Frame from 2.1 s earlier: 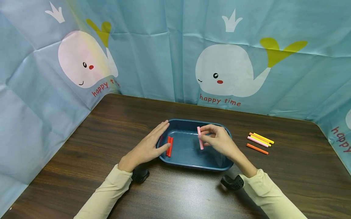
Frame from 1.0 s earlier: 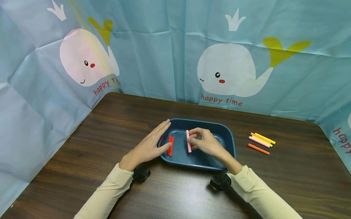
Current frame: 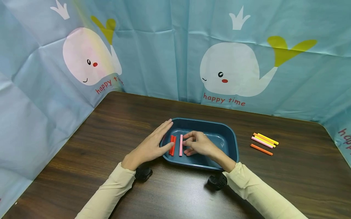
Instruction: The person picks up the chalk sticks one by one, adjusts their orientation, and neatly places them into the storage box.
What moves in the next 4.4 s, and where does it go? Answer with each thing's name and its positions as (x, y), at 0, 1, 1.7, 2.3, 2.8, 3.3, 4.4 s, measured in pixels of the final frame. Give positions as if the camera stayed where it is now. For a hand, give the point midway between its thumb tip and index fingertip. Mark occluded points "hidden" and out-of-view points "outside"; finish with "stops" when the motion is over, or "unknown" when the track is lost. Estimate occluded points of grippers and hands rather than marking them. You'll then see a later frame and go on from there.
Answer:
right hand: (180, 142) (192, 141) (217, 134) (237, 132) (246, 136) (251, 139) (256, 143)

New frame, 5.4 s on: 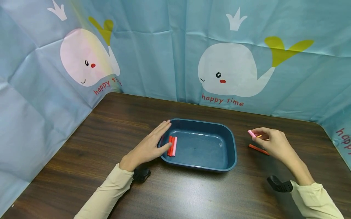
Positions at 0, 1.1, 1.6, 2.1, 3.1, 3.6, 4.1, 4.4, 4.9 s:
pink chalk stick: (256, 138) (227, 136) (213, 137) (201, 140) (189, 144) (185, 146) (178, 147) stops
right hand: (250, 137) (222, 132) (208, 133) (196, 137) (183, 140) (180, 143) (180, 140) (185, 138) (199, 134)

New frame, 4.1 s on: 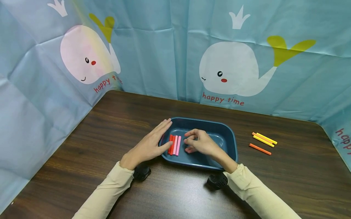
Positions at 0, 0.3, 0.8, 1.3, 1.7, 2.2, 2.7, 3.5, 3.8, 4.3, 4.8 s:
dark orange chalk stick: (260, 149) (260, 149) (260, 149) (260, 149) (260, 149) (260, 149) (260, 149) (260, 149) (259, 146) (255, 143) (250, 140)
right hand: (181, 139) (186, 137) (200, 133) (215, 131) (231, 132) (242, 136) (250, 144) (252, 149) (253, 146) (249, 141) (243, 135)

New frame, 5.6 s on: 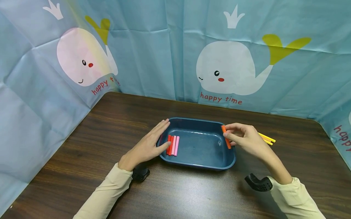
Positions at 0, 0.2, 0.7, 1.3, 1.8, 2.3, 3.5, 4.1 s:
dark orange chalk stick: (226, 137) (220, 137) (205, 139) (192, 141) (185, 143) (182, 144) stops
right hand: (221, 132) (215, 133) (200, 135) (187, 137) (181, 138) (181, 138) (199, 133) (217, 130)

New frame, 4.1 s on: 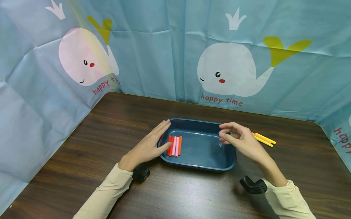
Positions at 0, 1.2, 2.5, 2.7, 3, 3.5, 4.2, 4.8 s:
light orange chalk stick: (261, 138) (261, 138) (260, 141) (261, 141) (261, 142) (257, 140) (253, 136) (241, 134)
right hand: (217, 131) (253, 134) (253, 141) (253, 142) (254, 141) (251, 138) (247, 131) (236, 129)

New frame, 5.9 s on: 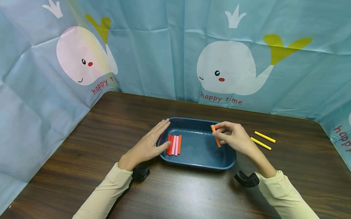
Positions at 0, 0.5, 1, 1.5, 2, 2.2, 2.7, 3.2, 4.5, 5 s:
light orange chalk stick: (216, 136) (205, 138) (196, 141) (191, 141) (189, 142) (185, 144) stops
right hand: (211, 132) (200, 134) (191, 137) (185, 137) (185, 137) (185, 136) (188, 136) (200, 132) (235, 131) (241, 136)

